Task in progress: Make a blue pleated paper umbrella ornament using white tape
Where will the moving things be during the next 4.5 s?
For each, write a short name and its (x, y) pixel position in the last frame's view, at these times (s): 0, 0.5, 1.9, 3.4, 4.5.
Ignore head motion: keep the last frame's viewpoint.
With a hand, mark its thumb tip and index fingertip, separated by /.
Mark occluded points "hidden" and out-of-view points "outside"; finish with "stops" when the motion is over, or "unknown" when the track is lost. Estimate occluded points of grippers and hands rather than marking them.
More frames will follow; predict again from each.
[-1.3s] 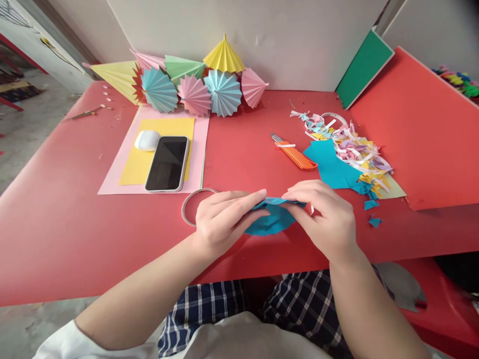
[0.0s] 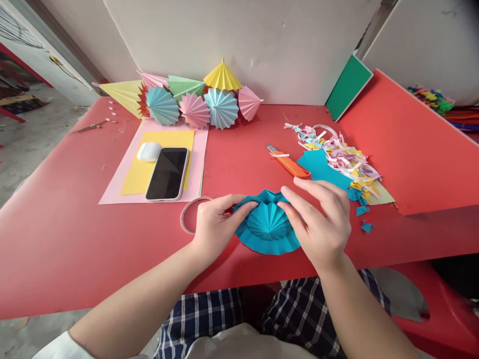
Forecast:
blue pleated paper umbrella: (268, 223) (273, 225) (277, 243) (277, 248) (283, 235)
left hand: (254, 204)/(253, 205) (259, 213)/(260, 212) (265, 226)/(268, 230) (265, 227)/(267, 230) (260, 221)/(266, 217)
right hand: (284, 202)/(281, 191) (290, 205)/(278, 207) (284, 218)/(274, 222) (283, 220)/(276, 226) (307, 211)/(303, 214)

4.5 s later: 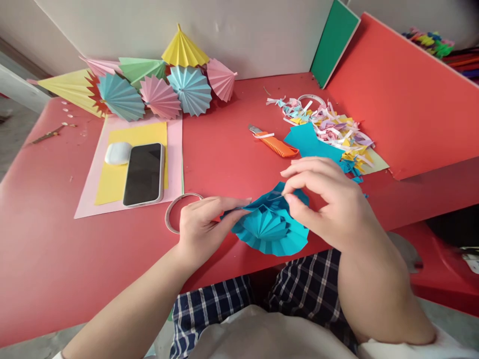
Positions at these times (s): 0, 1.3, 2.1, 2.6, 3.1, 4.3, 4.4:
blue pleated paper umbrella: (269, 223) (257, 222) (258, 222) (257, 222) (257, 224) (254, 216) (254, 216)
left hand: (245, 211)/(249, 207) (243, 208)/(253, 192) (243, 209)/(254, 199) (241, 208)/(254, 201) (242, 210)/(254, 203) (236, 209)/(249, 201) (237, 209)/(249, 201)
right hand: (292, 193)/(288, 197) (262, 199)/(261, 200) (262, 196)/(266, 200) (260, 196)/(264, 200) (259, 198)/(265, 201) (270, 207)/(261, 205) (270, 208)/(262, 208)

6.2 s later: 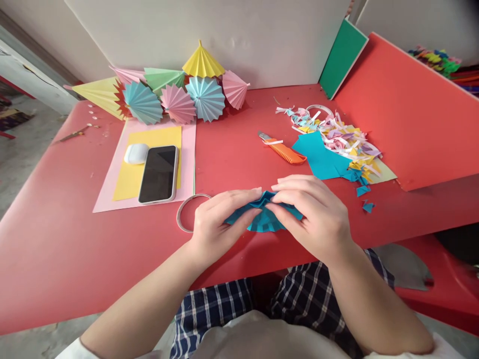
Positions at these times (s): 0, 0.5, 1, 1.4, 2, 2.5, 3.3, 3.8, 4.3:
blue pleated paper umbrella: (264, 213) (264, 215) (264, 216) (262, 217) (262, 219) (262, 220) (261, 219) (261, 217) (271, 197)
left hand: (255, 210)/(262, 195) (250, 210)/(261, 200) (250, 209)/(260, 202) (252, 210)/(260, 205) (252, 212)/(261, 207) (252, 211)/(262, 207) (252, 213)/(263, 209) (252, 205)/(260, 202) (248, 176)/(253, 176)
right hand: (273, 206)/(275, 204) (274, 204)/(275, 203) (276, 203)/(275, 205) (273, 205)/(275, 207) (276, 205)/(271, 208) (274, 204)/(268, 202) (275, 203)/(268, 203) (270, 202)/(265, 194) (293, 183)/(298, 171)

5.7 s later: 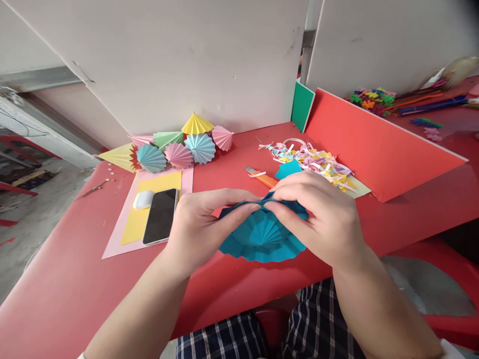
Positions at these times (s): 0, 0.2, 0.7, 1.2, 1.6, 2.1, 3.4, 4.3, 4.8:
blue pleated paper umbrella: (263, 229) (263, 230) (260, 224) (262, 217) (252, 214) (255, 212) (262, 220) (264, 219) (266, 209)
white tape backing strip: hidden hidden (270, 205) (286, 200) (328, 166) hidden hidden hidden hidden
left hand: (255, 206)/(261, 202) (255, 207)/(260, 202) (242, 204)/(251, 200) (235, 209)/(256, 201) (230, 200)/(248, 190) (237, 191)/(242, 190) (249, 200)/(256, 195) (256, 206)/(262, 197) (252, 200)/(256, 196)
right hand: (274, 202)/(272, 207) (274, 203)/(272, 208) (292, 204)/(281, 201) (319, 192)/(311, 194) (343, 165)/(335, 160) (286, 187)/(280, 172) (276, 197)/(271, 195) (275, 197)/(274, 197) (280, 191)/(279, 190)

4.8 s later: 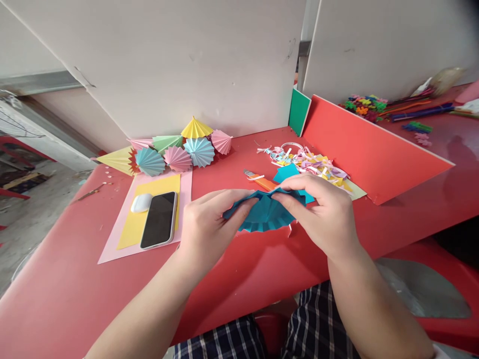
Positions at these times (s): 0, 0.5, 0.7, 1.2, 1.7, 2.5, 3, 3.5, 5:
blue pleated paper umbrella: (266, 210) (265, 210) (263, 212) (261, 215) (260, 212) (269, 215) (267, 208) (268, 206) (275, 223)
left hand: (252, 202)/(256, 198) (253, 203)/(257, 197) (254, 204)/(258, 197) (253, 204)/(259, 196) (248, 198)/(250, 192) (257, 202)/(257, 196) (247, 195)/(248, 195) (249, 200)/(252, 197) (254, 212)/(272, 203)
right hand: (279, 193)/(278, 192) (275, 198)/(272, 191) (274, 200)/(271, 199) (271, 205)/(265, 202) (275, 198)/(271, 181) (281, 192)/(275, 183) (287, 190)/(280, 183) (271, 210)/(273, 192) (289, 208)/(282, 219)

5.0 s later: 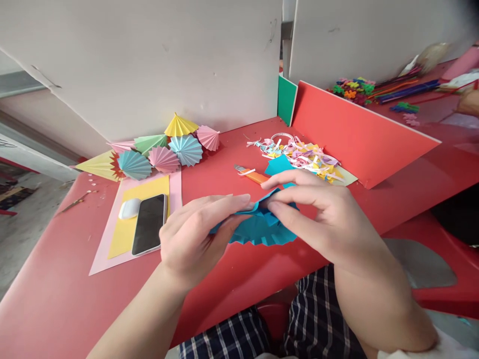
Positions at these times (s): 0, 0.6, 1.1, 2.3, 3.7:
blue pleated paper umbrella: (259, 221) (260, 215) (259, 217) (254, 211) (259, 214)
left hand: (238, 211)/(252, 201) (240, 217)/(255, 204) (238, 216)/(243, 201) (235, 205)/(238, 188) (231, 221)/(236, 202)
right hand: (273, 204)/(267, 216) (274, 205)/(267, 211) (275, 205)/(270, 213) (258, 215)/(256, 197) (272, 203)/(264, 207)

